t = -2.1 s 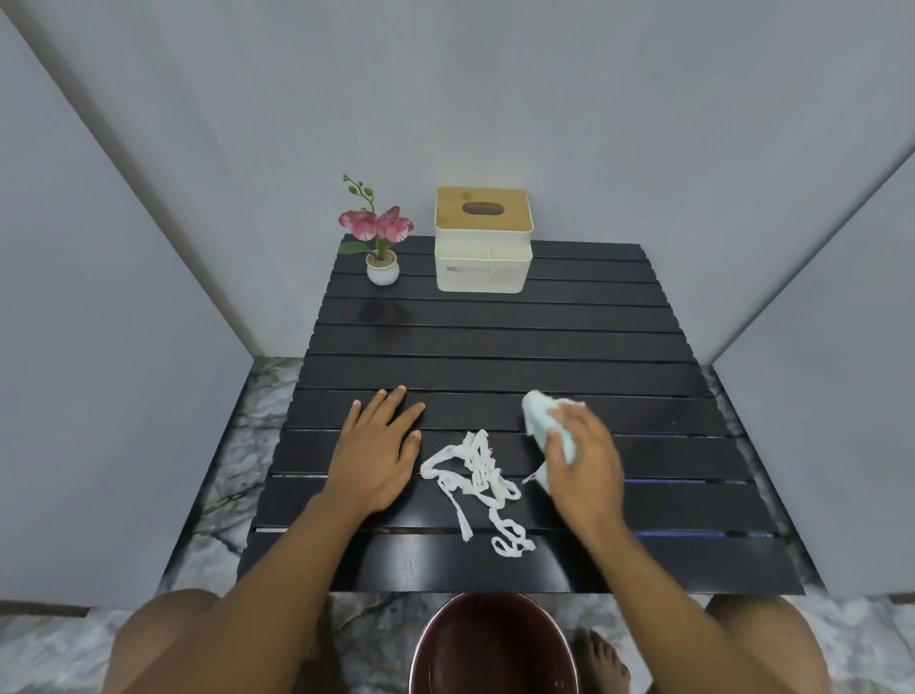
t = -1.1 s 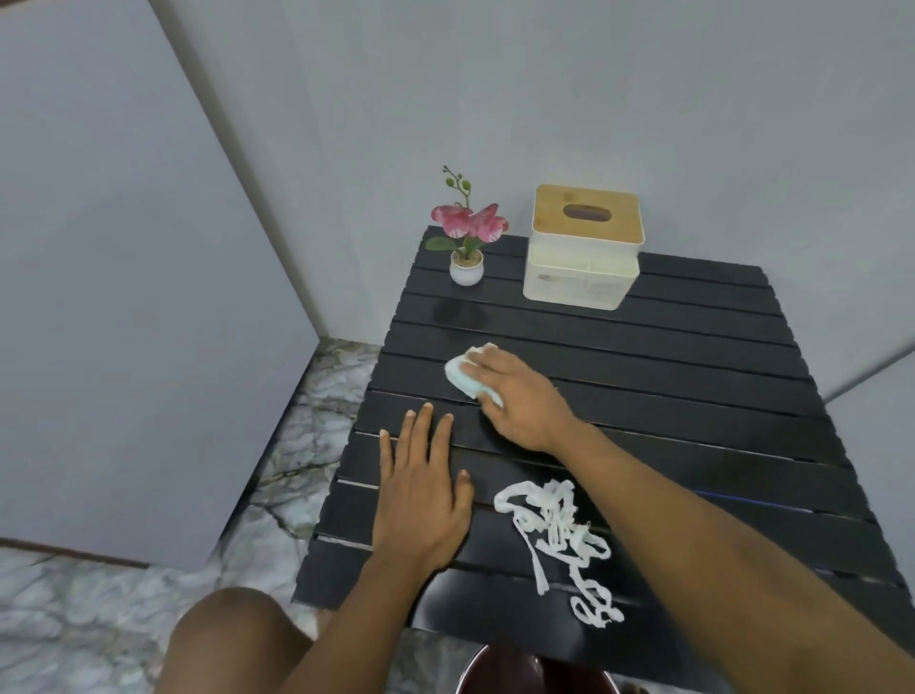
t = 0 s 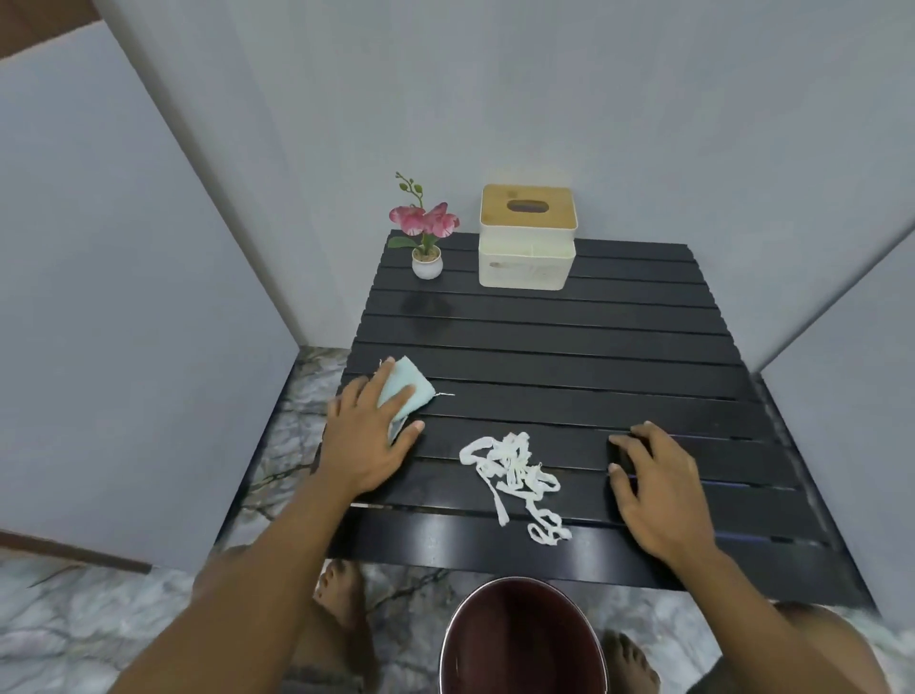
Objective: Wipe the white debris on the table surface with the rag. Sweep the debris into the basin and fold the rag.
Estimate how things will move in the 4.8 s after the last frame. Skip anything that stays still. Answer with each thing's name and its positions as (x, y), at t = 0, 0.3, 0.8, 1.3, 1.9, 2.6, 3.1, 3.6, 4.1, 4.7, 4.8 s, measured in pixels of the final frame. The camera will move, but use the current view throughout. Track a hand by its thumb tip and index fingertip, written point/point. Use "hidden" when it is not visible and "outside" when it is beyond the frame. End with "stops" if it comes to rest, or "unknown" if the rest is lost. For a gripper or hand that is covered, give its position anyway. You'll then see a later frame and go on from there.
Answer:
light blue rag: (403, 391) (429, 417) (501, 396) (514, 445) (576, 430) (594, 484) (589, 427) (506, 457) (559, 570) (599, 486) (598, 486)
white stringy debris: (515, 478) (515, 478) (521, 478) (525, 496) (525, 496) (523, 502) (520, 502) (515, 515) outside stops
left hand: (414, 423)/(411, 394) (430, 445)/(432, 421) (490, 409)/(500, 385) (435, 416)/(429, 380) (439, 458)/(444, 430) (436, 480)/(441, 443) stops
right hand: (618, 471)/(618, 444) (615, 466)/(609, 430) (617, 467)/(609, 431) (559, 437)/(537, 405) (579, 442)/(565, 414) (587, 508)/(600, 470) (581, 445)/(584, 401) (531, 471)/(493, 441) (583, 560)/(538, 540) (599, 469)/(614, 468) (599, 466)/(618, 457)

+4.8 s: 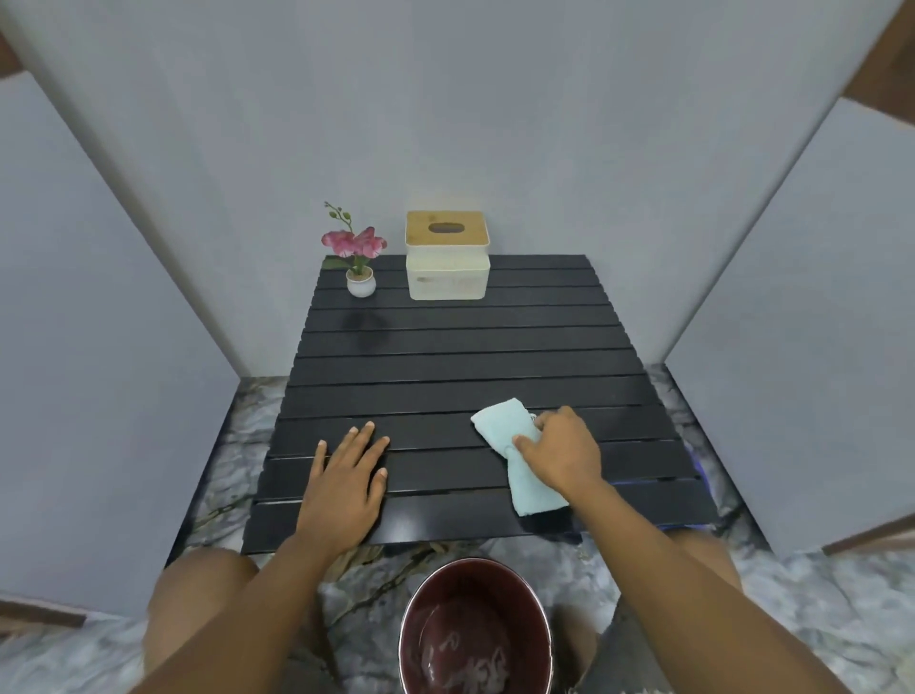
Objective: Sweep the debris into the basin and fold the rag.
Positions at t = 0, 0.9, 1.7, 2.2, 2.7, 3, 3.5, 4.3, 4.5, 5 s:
light blue rag: (519, 454) (505, 446) (473, 456) (473, 473) (480, 477) (486, 479) (526, 477) (579, 473) (589, 458) (593, 465)
left hand: (381, 467)/(383, 437) (432, 471)/(434, 441) (397, 450)/(404, 427) (417, 464)/(424, 429) (446, 468)/(423, 428) (444, 461)/(444, 424) (505, 459)/(478, 428) (584, 485)/(574, 437) (591, 468)/(585, 418) (596, 483)/(587, 430)
right hand: (517, 435)/(534, 428) (507, 432)/(516, 413) (441, 474)/(438, 442) (473, 492)/(487, 488) (506, 454)/(517, 421) (512, 456)/(498, 419) (565, 465)/(553, 432) (650, 482)/(639, 429) (668, 463)/(655, 411) (665, 471)/(659, 426)

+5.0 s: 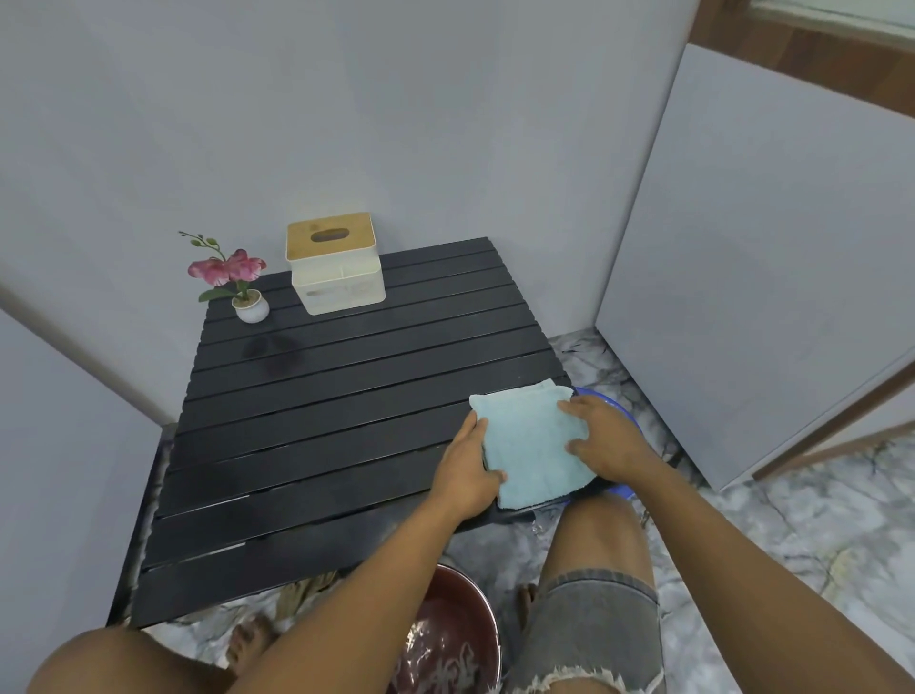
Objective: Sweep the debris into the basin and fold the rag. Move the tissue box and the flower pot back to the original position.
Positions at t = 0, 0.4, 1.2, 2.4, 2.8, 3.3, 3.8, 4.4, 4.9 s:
light blue rag: (530, 444) (533, 445) (547, 467) (547, 467) (547, 467) (547, 467) (547, 467) hidden hidden
white tissue box with wooden lid: (335, 263) (335, 263) (335, 263) (423, 246) (450, 243) stops
small white pot with pink orchid: (243, 292) (243, 292) (243, 292) (243, 292) (243, 292) (243, 292) (243, 292) (243, 292) (262, 290)
left hand: (502, 472)/(489, 420) (507, 477)/(488, 424) (305, 300)/(274, 260) (395, 274)/(386, 244) (422, 265)/(414, 238) (426, 263)/(418, 235) (373, 325)/(366, 307) (244, 345)/(228, 330) (255, 349)/(230, 330)
right hand: (569, 445)/(561, 401) (566, 444)/(560, 403) (380, 306)/(387, 251) (449, 268)/(451, 232) (476, 262)/(480, 228) (479, 261)/(481, 223) (445, 287)/(444, 272) (241, 315)/(263, 291) (259, 305)/(272, 294)

